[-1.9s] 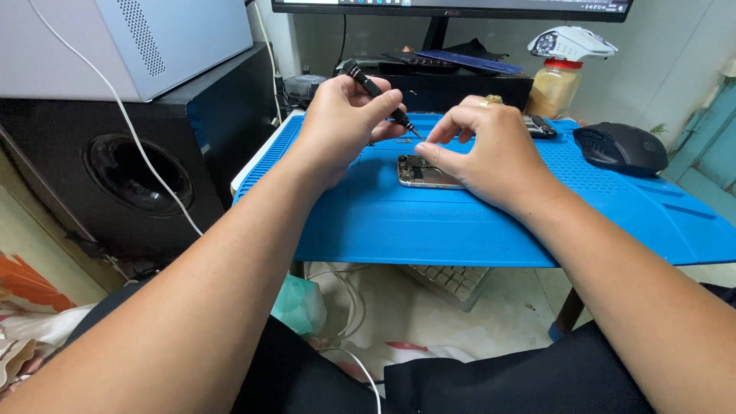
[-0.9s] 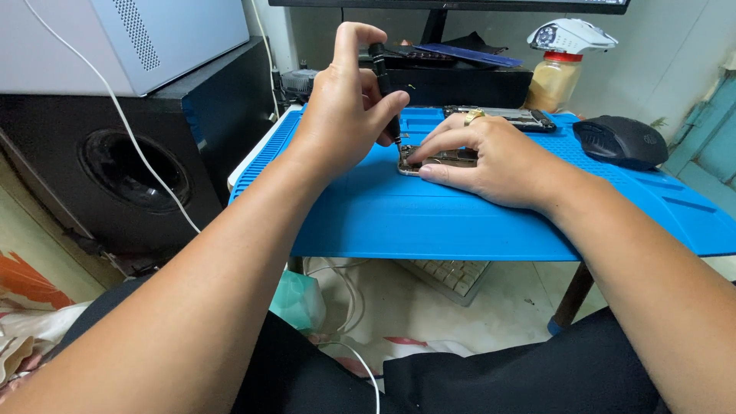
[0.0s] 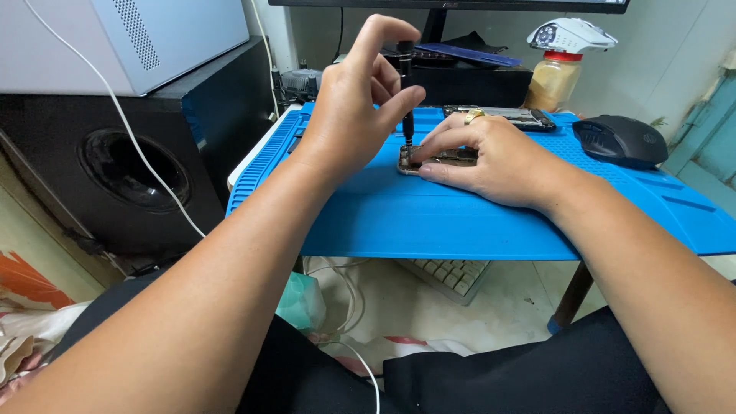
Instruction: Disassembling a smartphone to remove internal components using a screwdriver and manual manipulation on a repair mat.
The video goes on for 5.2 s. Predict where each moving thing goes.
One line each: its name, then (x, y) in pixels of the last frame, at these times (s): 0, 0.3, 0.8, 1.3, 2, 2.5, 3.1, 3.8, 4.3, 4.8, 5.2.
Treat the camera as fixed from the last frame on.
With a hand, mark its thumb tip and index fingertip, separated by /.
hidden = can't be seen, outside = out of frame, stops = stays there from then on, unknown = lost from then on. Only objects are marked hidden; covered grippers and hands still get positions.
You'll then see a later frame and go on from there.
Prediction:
black precision screwdriver: (407, 94) (408, 96) (412, 96) (412, 92) (360, 65) (329, 90) (355, 86) (384, 97) (324, 70) (304, 65) (303, 73)
opened smartphone chassis: (452, 161) (451, 161) (451, 160) (453, 158) (453, 159) (452, 159) (436, 166) stops
left hand: (419, 93)/(418, 38) (420, 76)/(419, 37) (418, 67)/(423, 35) (417, 71)/(425, 31) (366, 62)/(353, 13) (330, 79)/(309, 41) (351, 73)/(321, 40) (382, 83)/(354, 52) (316, 57)/(284, 31) (297, 51)/(261, 26) (298, 57)/(283, 25)
right hand: (422, 174)/(409, 163) (421, 174)/(409, 164) (420, 173)/(408, 165) (422, 172)/(409, 164) (422, 173)/(405, 163) (423, 175)/(407, 168) (421, 144)/(422, 135) (421, 143)/(431, 146) (397, 142)/(399, 143) (365, 146)/(363, 145) (439, 146)/(445, 140)

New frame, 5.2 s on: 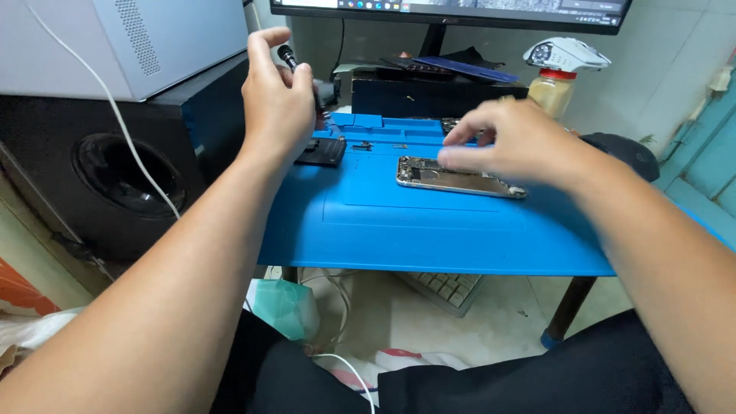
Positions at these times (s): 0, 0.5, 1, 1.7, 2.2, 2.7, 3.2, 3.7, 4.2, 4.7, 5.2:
black precision screwdriver: (305, 83) (317, 81) hidden hidden hidden hidden hidden hidden hidden hidden (337, 80)
opened smartphone chassis: (458, 178) (462, 182) (468, 133) (468, 148) (464, 169) (462, 186) (456, 185) (448, 179) stops
small metal bracket strip: (360, 147) (360, 147) hidden hidden (362, 147) (365, 146) (351, 114) (400, 118) (413, 127) (429, 134) (426, 134)
left hand: (301, 67)/(287, 34) (315, 66)/(326, 42) (416, 96)/(410, 115) (424, 124)/(420, 146) (358, 141)/(357, 141) (363, 143)/(360, 141) (349, 112)/(349, 117) (388, 115)/(402, 120) (413, 122)/(408, 137) (359, 136)/(355, 133) (364, 118)/(361, 122)
right hand: (439, 159)/(444, 153) (454, 193)/(444, 150) (460, 115)/(443, 134) (487, 138)/(482, 108) (492, 157)/(492, 137) (483, 173)/(502, 176) (447, 221)/(418, 170) (412, 137)/(409, 102) (414, 127)/(412, 126) (435, 134)/(438, 136) (434, 134)/(439, 138)

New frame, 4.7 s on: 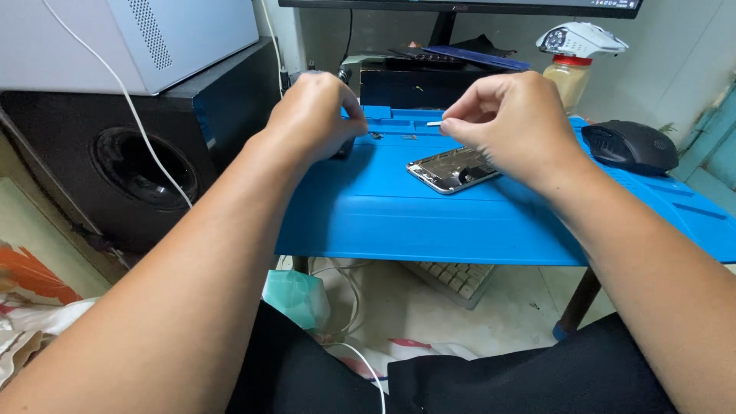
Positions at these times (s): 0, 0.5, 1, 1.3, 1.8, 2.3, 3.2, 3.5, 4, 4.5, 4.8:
black precision screwdriver: hidden (343, 71) hidden hidden hidden hidden (337, 49) (363, 70) (386, 83) (393, 71) (356, 63)
small metal bracket strip: (436, 123) (433, 124) (427, 98) (413, 117) (421, 159) (424, 165) (426, 169) (430, 146) (427, 126) (435, 126) (428, 153)
left hand: (365, 127)/(361, 125) (370, 109)/(368, 112) (414, 87)/(412, 100) (406, 99)/(400, 119) (417, 142)/(412, 155) (420, 150)/(410, 161) (377, 79)/(380, 89) (398, 106)/(404, 112) (422, 119)/(421, 127) (433, 110)/(432, 115) (390, 88)/(401, 89)
right hand: (441, 123)/(445, 125) (441, 123)/(446, 127) (436, 102)/(442, 107) (434, 127)/(428, 100) (451, 151)/(435, 166) (449, 156)/(434, 169) (434, 167)/(440, 173) (438, 147)/(443, 149) (430, 123)/(442, 136) (436, 128)/(430, 140) (431, 165)/(439, 168)

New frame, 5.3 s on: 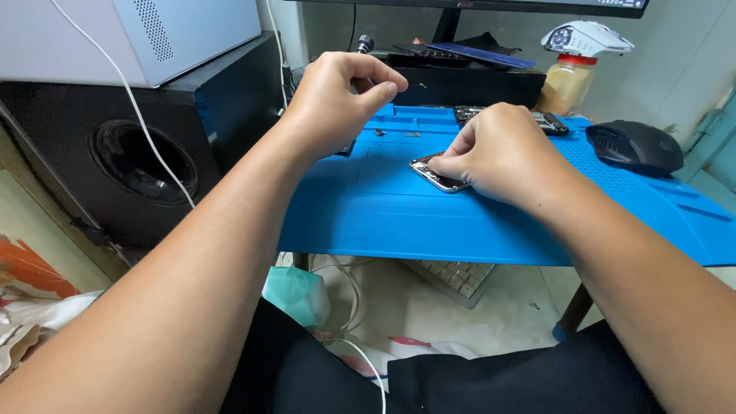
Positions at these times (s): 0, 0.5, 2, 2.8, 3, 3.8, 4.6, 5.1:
black precision screwdriver: (361, 55) (362, 56) (396, 111) (374, 71) (366, 64) (324, 74) (350, 103) (394, 96)
opened smartphone chassis: (450, 171) (450, 171) (447, 171) (478, 190) (477, 188) stops
left hand: (395, 85)/(406, 86) (396, 87)/(406, 90) (395, 146)/(412, 166) (388, 110)/(409, 124) (382, 101)/(404, 109) (324, 53)/(356, 36) (362, 99)/(334, 27) (402, 86)/(357, 30)
right hand: (427, 165)/(439, 171) (425, 166)/(439, 173) (435, 194)/(439, 182) (451, 180)/(455, 193) (449, 180)/(457, 191) (450, 182)/(451, 186) (447, 133)/(452, 137) (433, 144)/(436, 133)

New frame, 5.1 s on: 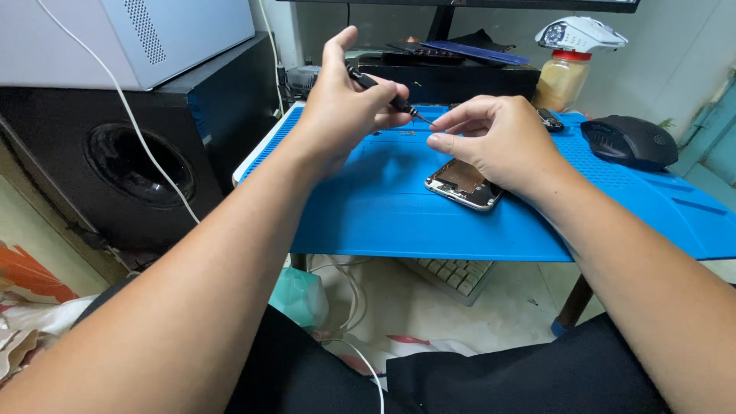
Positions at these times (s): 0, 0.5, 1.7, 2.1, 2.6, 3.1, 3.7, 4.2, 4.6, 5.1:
black precision screwdriver: (388, 95) (389, 99) (390, 100) (392, 102) (397, 97) (396, 81) (423, 103) (429, 106) (431, 110) (441, 107)
left hand: (395, 85)/(350, 30) (399, 93)/(357, 34) (400, 92)/(360, 32) (403, 94)/(361, 34) (411, 91)/(375, 15) (414, 74)/(387, 22) (444, 88)/(437, 37) (451, 92)/(444, 37) (453, 97)/(449, 43) (461, 95)/(477, 40)
right hand: (427, 143)/(430, 132) (428, 144)/(434, 137) (428, 145)/(433, 141) (427, 146)/(434, 142) (428, 147)/(435, 145) (456, 150)/(452, 151) (444, 179)/(450, 189) stops

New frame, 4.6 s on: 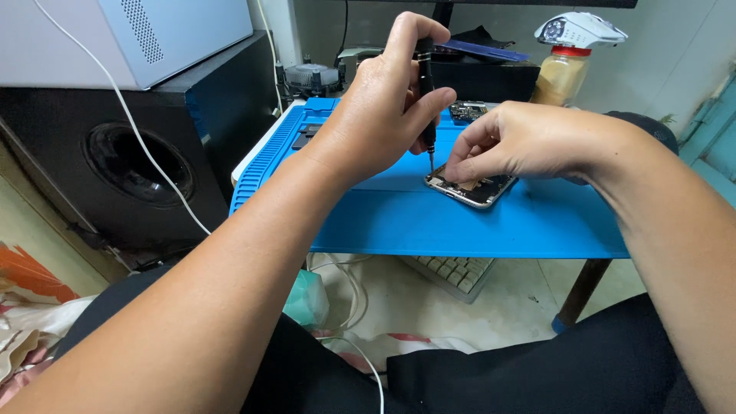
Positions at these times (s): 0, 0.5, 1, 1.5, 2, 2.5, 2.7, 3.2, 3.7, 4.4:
black precision screwdriver: (428, 106) (438, 103) (434, 104) (437, 105) (439, 104) (438, 104) (439, 105) (440, 106) (438, 106) (341, 90)
left hand: (450, 93)/(446, 39) (458, 91)/(473, 35) (437, 70)/(460, 16) (454, 79)/(475, 31) (459, 82)/(477, 24) (443, 80)/(476, 24) (451, 90)/(478, 36) (458, 93)/(482, 32) (450, 101)/(475, 29) (341, 77)/(330, 32)

